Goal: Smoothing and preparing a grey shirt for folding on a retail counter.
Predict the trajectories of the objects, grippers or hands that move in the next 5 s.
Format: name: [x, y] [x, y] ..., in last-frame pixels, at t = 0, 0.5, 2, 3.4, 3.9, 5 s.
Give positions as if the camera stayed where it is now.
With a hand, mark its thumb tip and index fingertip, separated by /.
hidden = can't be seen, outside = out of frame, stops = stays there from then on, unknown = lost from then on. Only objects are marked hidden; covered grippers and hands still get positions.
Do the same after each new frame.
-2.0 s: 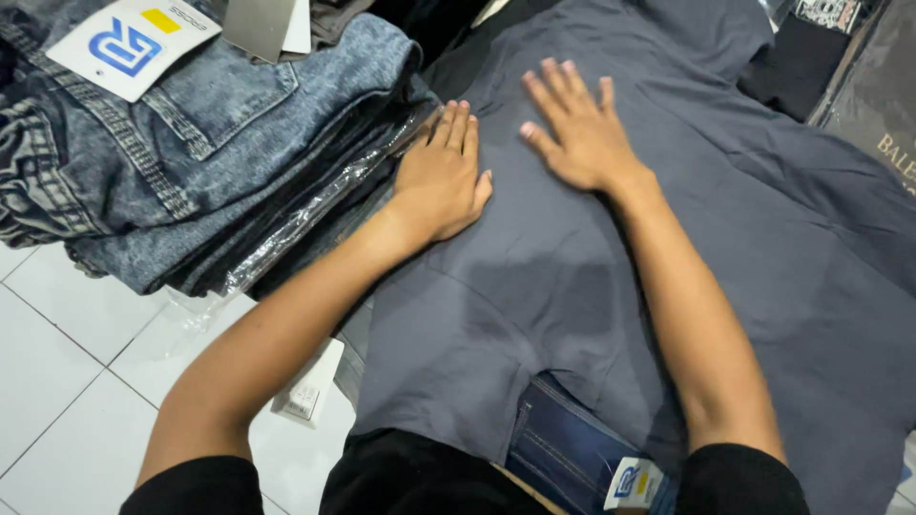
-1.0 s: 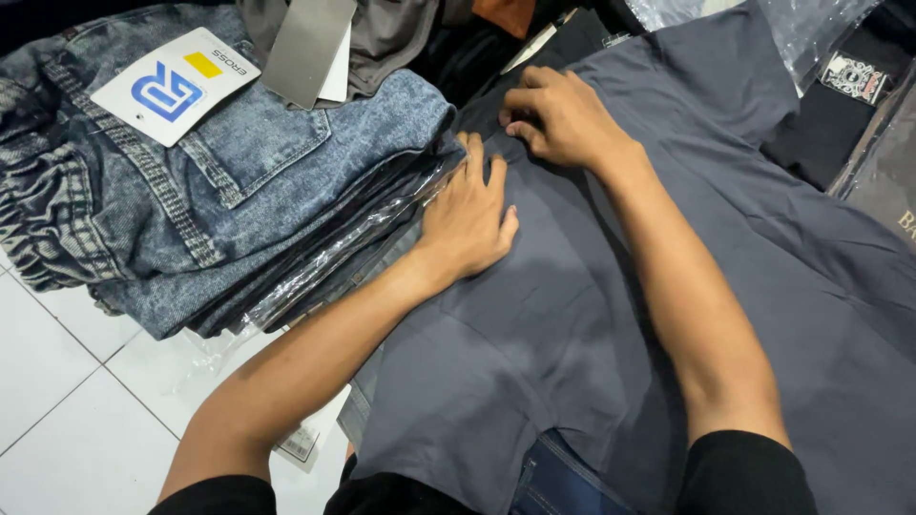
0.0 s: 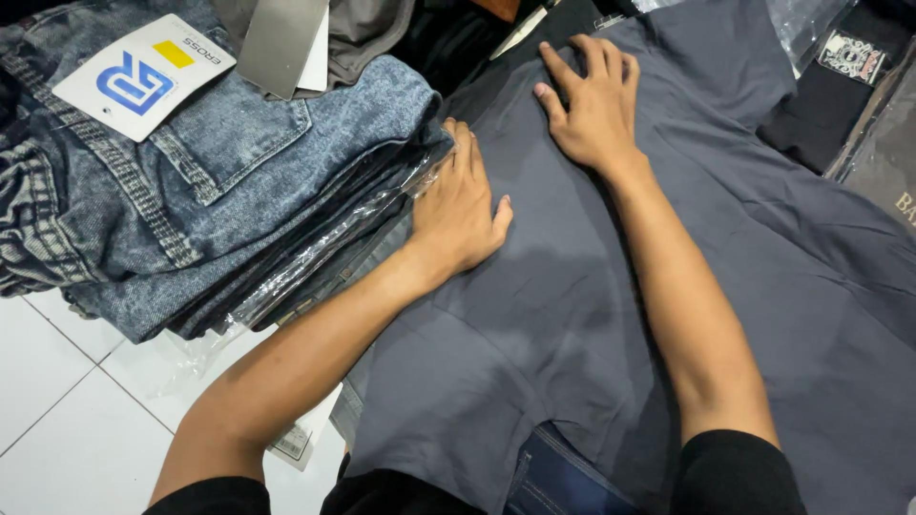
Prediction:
grey T-shirt: [678, 289] [680, 287] [678, 323] [667, 307] [673, 291] [663, 301]
left hand: [507, 198]/[465, 132] [505, 202]/[483, 131] [676, 119]/[673, 58] [677, 111]/[658, 39] [670, 105]/[640, 28] [635, 66]/[629, 5]
right hand: [538, 89]/[545, 46] [541, 121]/[549, 65] [754, 52]/[786, 31] outside [694, 31]/outside [718, 36]/[730, 3]

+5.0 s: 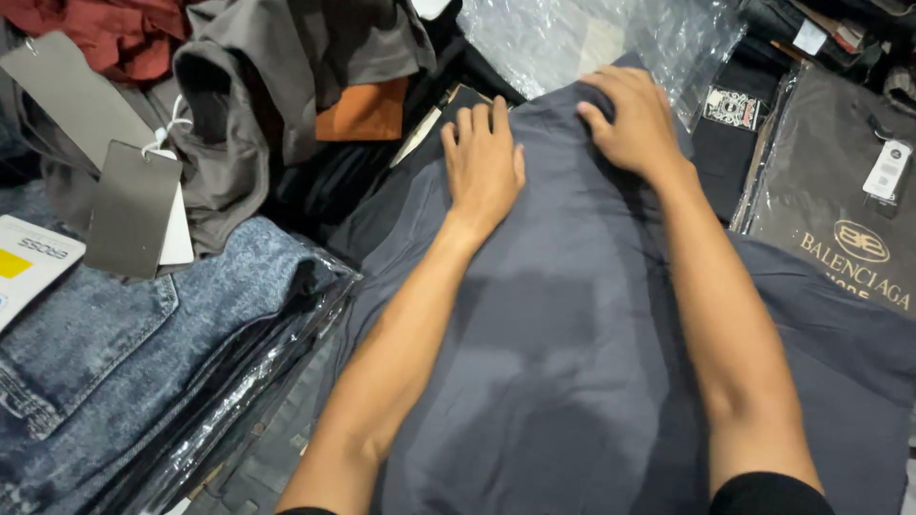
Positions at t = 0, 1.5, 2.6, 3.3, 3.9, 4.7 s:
grey T-shirt: [604, 369] [599, 359] [597, 363] [592, 359] [605, 355] [584, 355]
left hand: [518, 148]/[495, 99] [516, 140]/[510, 91] [550, 168]/[544, 114] [550, 169]/[535, 109] [560, 173]/[536, 108] [665, 266]/[695, 224]
right hand: [587, 109]/[588, 79] [596, 65]/[590, 52] [598, 67]/[627, 40] [600, 84]/[625, 46] [644, 209]/[672, 153] [867, 364]/[889, 333]

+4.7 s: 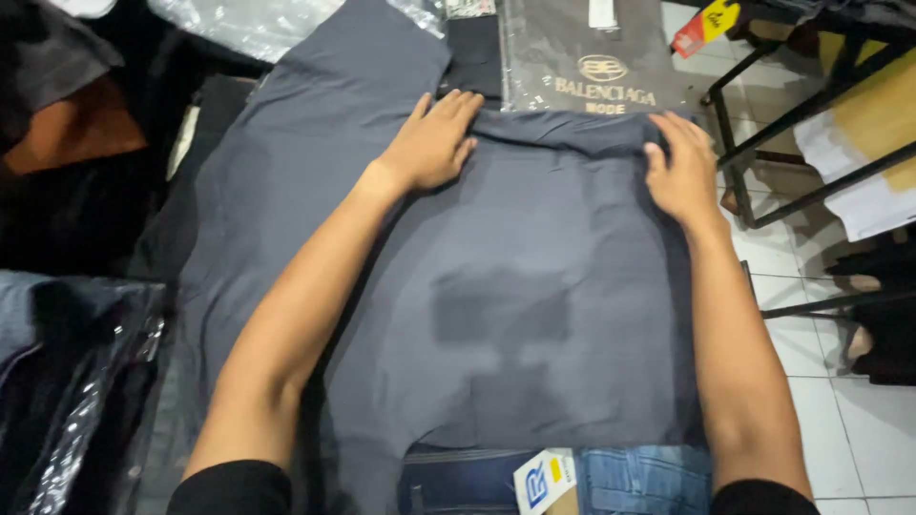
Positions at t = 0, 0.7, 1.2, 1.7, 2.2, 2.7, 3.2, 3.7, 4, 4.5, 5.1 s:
grey T-shirt: [451, 255] [462, 246] [453, 244] [443, 242] [445, 248] [433, 242] [420, 255] [413, 255] [411, 251] stops
left hand: [470, 144]/[475, 97] [493, 91]/[485, 57] [488, 167]/[483, 109] [356, 182]/[320, 136] [422, 292]/[421, 233] [367, 361]/[351, 290] [303, 447]/[257, 371] [255, 445]/[181, 401] [252, 398]/[188, 344] [263, 379]/[216, 321] [262, 379]/[212, 320]
right hand: [651, 151]/[653, 118] [658, 107]/[683, 80] [642, 156]/[673, 120] [653, 190]/[682, 164] [604, 251]/[613, 206] [581, 330]/[577, 273] [446, 345]/[439, 271] [251, 305]/[224, 247] [210, 224]/[180, 187] [189, 239]/[170, 238] [176, 239]/[172, 241]

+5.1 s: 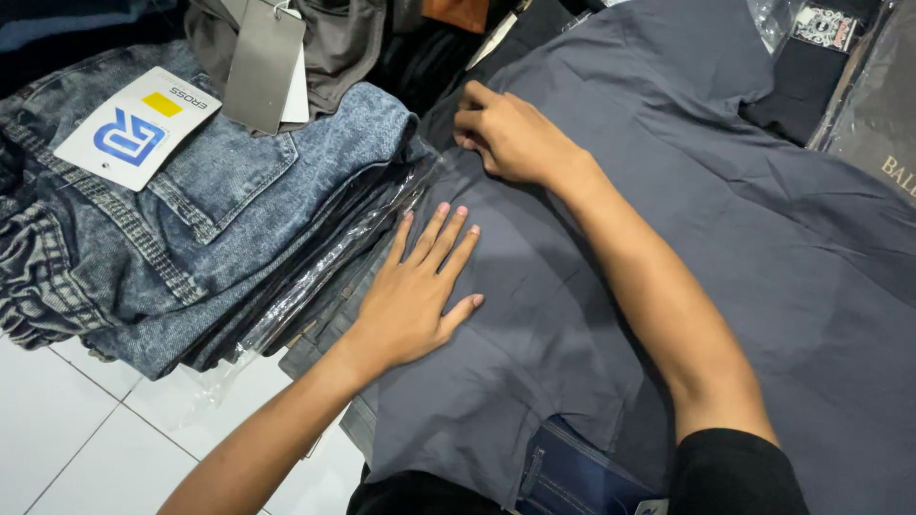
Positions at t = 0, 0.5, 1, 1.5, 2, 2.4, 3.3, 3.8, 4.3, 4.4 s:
left hand: [479, 300]/[473, 228] [480, 301]/[469, 223] [510, 196]/[470, 158] [487, 187]/[468, 163] [485, 188]/[491, 143] [485, 193]/[481, 137] [651, 267]/[680, 214] [683, 213]/[685, 158] [702, 361]/[745, 313] [683, 322]/[715, 274]
right hand: [469, 141]/[468, 141] [474, 163]/[473, 103] [512, 105]/[527, 51] [495, 188]/[493, 133] [510, 175]/[514, 124] [539, 249]/[525, 198] [862, 325]/[914, 306] [914, 343]/outside [746, 388]/[782, 332] [816, 406]/[864, 359]

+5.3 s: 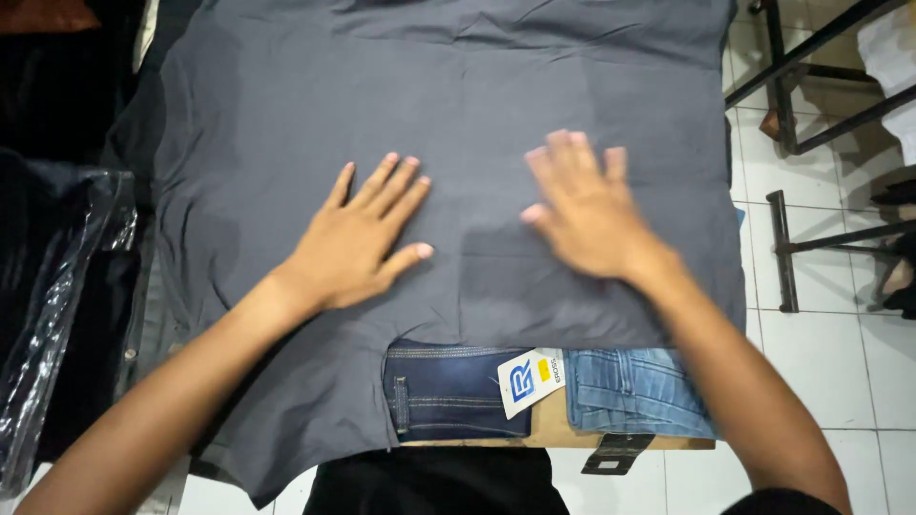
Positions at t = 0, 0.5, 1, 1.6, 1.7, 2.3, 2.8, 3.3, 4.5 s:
grey T-shirt: [429, 157] [405, 156] [382, 173] [346, 183] [342, 186] [362, 172] [363, 167] [370, 164] [357, 171]
left hand: [424, 249]/[416, 174] [260, 319]/[196, 256] [212, 406]/[158, 353] [166, 408]/[147, 420] [151, 415]/[137, 422] [171, 326]/[129, 334] [130, 326]/[119, 335] [154, 319]/[122, 317] [134, 334]/[111, 337]
right hand: [536, 214]/[545, 151] [388, 230]/[380, 152] [230, 384]/[164, 326] [123, 298]/[115, 293] [118, 293]/[110, 291] [159, 308]/[145, 306] [217, 356]/[160, 313] [166, 281]/[127, 268] [113, 274]/[94, 226]

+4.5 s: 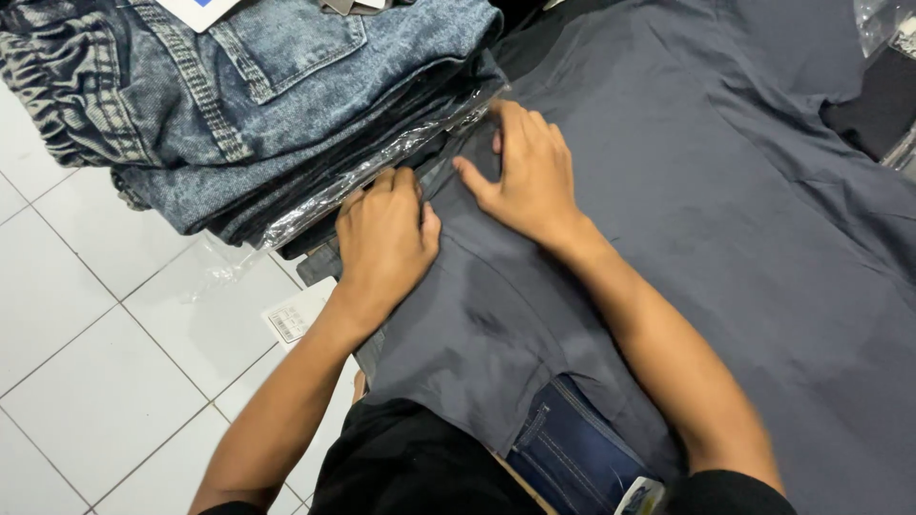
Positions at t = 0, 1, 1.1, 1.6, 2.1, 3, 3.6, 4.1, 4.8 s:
grey T-shirt: [713, 255] [715, 262] [712, 261] [711, 272] [707, 270] [704, 266] [706, 270] [715, 278] [711, 264]
left hand: [424, 210]/[410, 199] [435, 215]/[448, 167] [436, 213]/[449, 160] [449, 204]/[454, 133] [450, 191]/[457, 124] [450, 192]/[456, 120] [452, 202]/[457, 132] [485, 223]/[502, 141] [542, 41]/[542, 28]
right hand: [458, 162]/[488, 124] [523, 154]/[531, 95] [533, 138]/[547, 79] [496, 186]/[498, 122] [566, 84]/[564, 46] [556, 55]/[567, 30] [545, 92]/[574, 32] [542, 175]/[560, 101] [574, 200]/[609, 126]

